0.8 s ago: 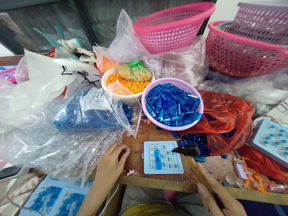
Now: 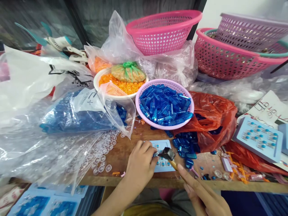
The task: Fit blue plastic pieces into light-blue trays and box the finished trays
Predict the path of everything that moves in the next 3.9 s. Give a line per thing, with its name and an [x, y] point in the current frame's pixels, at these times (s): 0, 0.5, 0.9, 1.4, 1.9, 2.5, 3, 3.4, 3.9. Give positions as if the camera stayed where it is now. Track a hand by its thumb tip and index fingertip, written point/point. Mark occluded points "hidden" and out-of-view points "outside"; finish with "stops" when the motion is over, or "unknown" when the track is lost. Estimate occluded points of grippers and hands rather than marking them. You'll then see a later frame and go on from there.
small hammer with wooden handle: [174, 164] [172, 163] [175, 160] [178, 159] [188, 160] [186, 159] [185, 159] [187, 161] [175, 161]
left hand: [156, 155]/[157, 154] [156, 155]/[157, 153] [109, 167]/[114, 166] [124, 149]/[127, 149] [133, 150]/[136, 150] [135, 160]/[135, 160] [161, 151]/[160, 151] stops
right hand: [190, 189]/[181, 168] [187, 187]/[179, 169] [185, 182]/[178, 163] [188, 181]/[182, 162] [196, 182]/[191, 162] [194, 180]/[190, 161] [195, 183]/[190, 163] [194, 184]/[186, 164] [189, 184]/[178, 165]

